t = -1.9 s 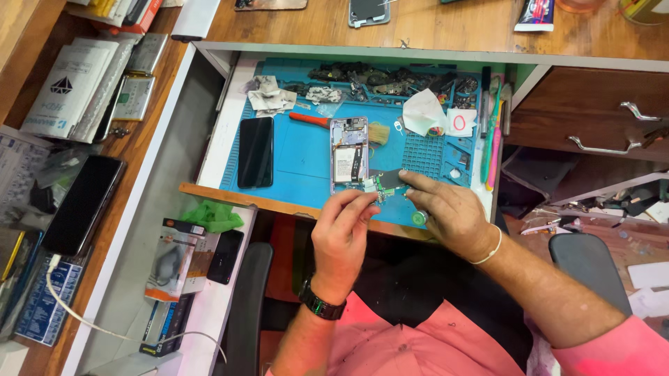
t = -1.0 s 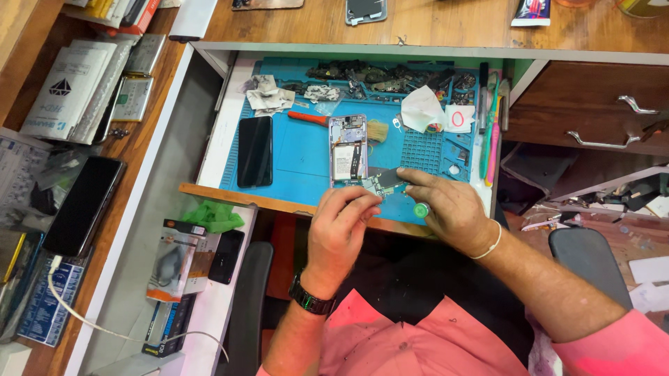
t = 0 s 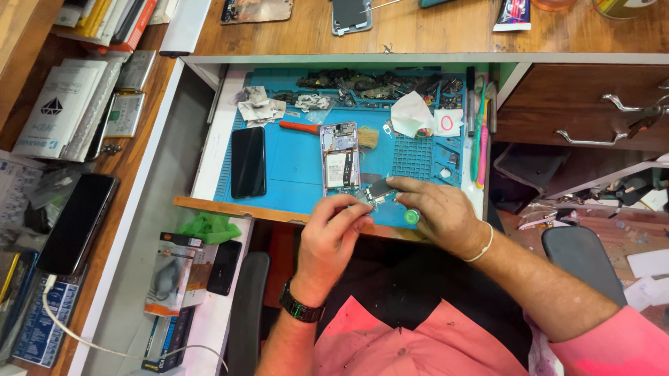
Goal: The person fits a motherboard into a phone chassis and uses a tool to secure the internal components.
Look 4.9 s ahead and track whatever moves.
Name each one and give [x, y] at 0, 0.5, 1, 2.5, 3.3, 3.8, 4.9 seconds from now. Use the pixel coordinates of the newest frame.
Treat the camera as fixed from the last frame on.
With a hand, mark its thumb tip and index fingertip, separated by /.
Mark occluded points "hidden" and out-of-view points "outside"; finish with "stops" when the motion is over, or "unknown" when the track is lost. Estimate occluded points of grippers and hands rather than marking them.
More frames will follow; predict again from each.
gray precision screwdriver: [413, 215] [412, 212] [409, 211] [410, 208] [402, 188] [405, 186] [407, 185]
left hand: [367, 218]/[366, 205] [376, 224]/[367, 206] [370, 211]/[367, 202] [359, 194]/[362, 176] [372, 184]/[382, 169] [375, 186]/[388, 174] [373, 188]/[387, 175]
right hand: [411, 207]/[403, 197] [408, 205]/[403, 194] [405, 204]/[400, 192] [403, 200]/[397, 191] [391, 197]/[394, 180] [394, 197]/[397, 182] [395, 200]/[396, 189]

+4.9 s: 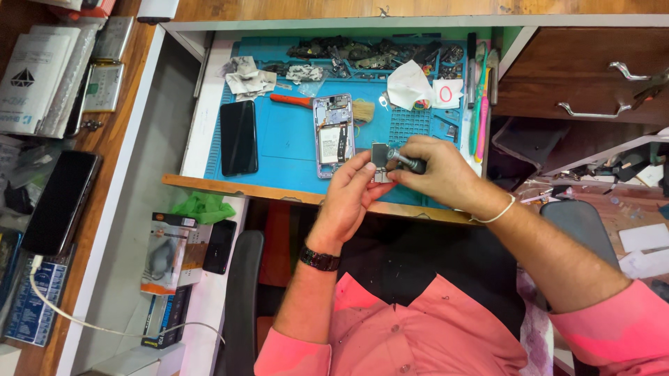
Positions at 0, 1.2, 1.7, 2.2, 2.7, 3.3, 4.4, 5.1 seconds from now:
gray precision screwdriver: [407, 161] [407, 158] [406, 157] [406, 162] [399, 174] [402, 160] [419, 144] [419, 143]
right hand: [394, 177]/[394, 166] [393, 175]/[401, 167] [391, 174]/[402, 166] [392, 175]/[403, 165] [395, 180]/[389, 167] [390, 176]/[401, 166] [400, 155]/[406, 159] [399, 153]/[408, 161]

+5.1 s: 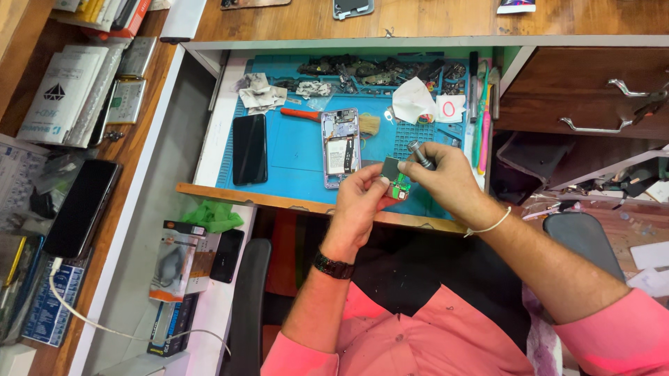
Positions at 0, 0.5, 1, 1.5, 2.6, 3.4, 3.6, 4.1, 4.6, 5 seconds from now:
phone motherboard with camera lenses: [395, 179] [394, 176] [392, 178] [391, 178] [382, 171] [384, 156] stops
left hand: [387, 179]/[394, 168] [388, 178]/[394, 166] [390, 180]/[392, 165] [389, 180]/[390, 164] [354, 157]/[393, 170] [374, 168]/[371, 144] [381, 176]/[363, 139] stops
right hand: [402, 166]/[410, 173] [402, 165]/[409, 171] [400, 167]/[408, 174] [399, 165]/[405, 171] [401, 164]/[397, 163] [409, 153]/[403, 154] stops

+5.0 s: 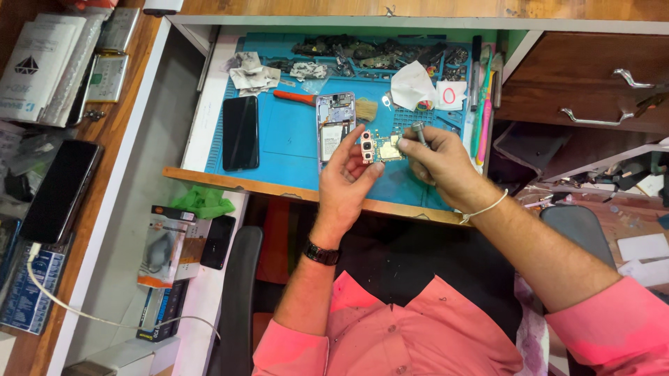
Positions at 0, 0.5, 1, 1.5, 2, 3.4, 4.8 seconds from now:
phone motherboard with camera lenses: [383, 147] [399, 122] [400, 124] [408, 109] [434, 107] [430, 81] [419, 91]
open lavender phone chassis: [336, 132] [336, 132] [338, 134] [348, 139] [348, 164] [360, 150] [367, 161]
gray precision screwdriver: [420, 136] [441, 122] [443, 123] [447, 114] [475, 113] [478, 92] [470, 96]
left hand: [381, 166]/[362, 125] [327, 139]/[304, 131] [327, 133]/[316, 143] [339, 152]/[342, 130] [348, 164]/[340, 151] [350, 136]/[362, 125] [356, 146]/[367, 130]
right hand: [403, 143]/[402, 141] [418, 131]/[419, 115] [416, 133]/[418, 112] [422, 121]/[421, 104] [449, 119]/[452, 109] [450, 93]/[450, 83] [444, 99]/[443, 89]

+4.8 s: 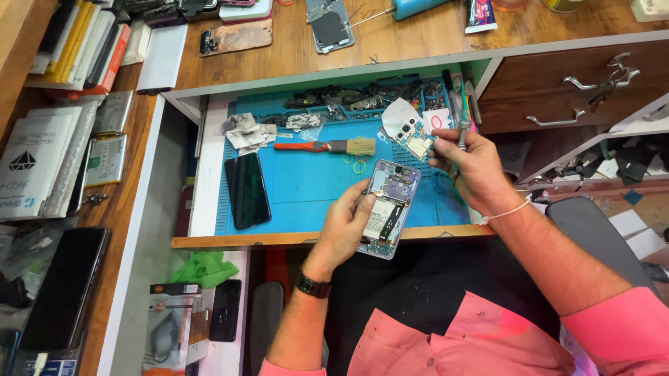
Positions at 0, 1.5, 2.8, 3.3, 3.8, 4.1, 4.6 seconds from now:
phone motherboard with camera lenses: [415, 139] [405, 181] [388, 179] [389, 180] [391, 182] [396, 172] [392, 178]
gray precision screwdriver: [462, 138] [440, 156] [426, 162] [418, 193] [425, 201] [441, 188] [432, 196]
left hand: [373, 197]/[376, 180] [371, 195]/[369, 184] [374, 201]/[366, 180] [373, 198]/[364, 179] [367, 197]/[362, 182] [368, 199]/[376, 177] [363, 195]/[364, 184]
right hand: [440, 143]/[435, 135] [424, 171]/[417, 165] [406, 174]/[404, 161] [401, 202]/[400, 175] [410, 195]/[410, 179] [421, 179]/[425, 167] [413, 188]/[417, 175]

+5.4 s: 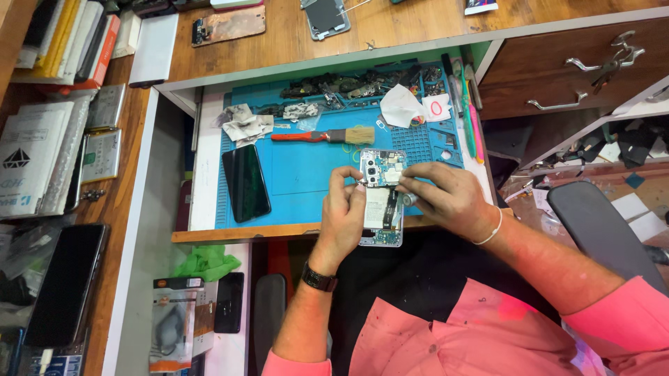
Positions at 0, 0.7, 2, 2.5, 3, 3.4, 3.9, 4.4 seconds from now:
gray precision screwdriver: [412, 198] [404, 206] [403, 201] [403, 189] [466, 165] [451, 174] [445, 182] [443, 183]
left hand: [361, 186]/[358, 175] [366, 187]/[361, 177] [375, 188]/[364, 182] [370, 185]/[363, 179] stops
right hand: [407, 193]/[405, 180] [398, 197]/[401, 183] [406, 204]/[396, 181] [403, 193]/[404, 176] [472, 141]/[444, 160] [454, 159]/[431, 171] [446, 167]/[427, 176] [446, 169]/[427, 173]

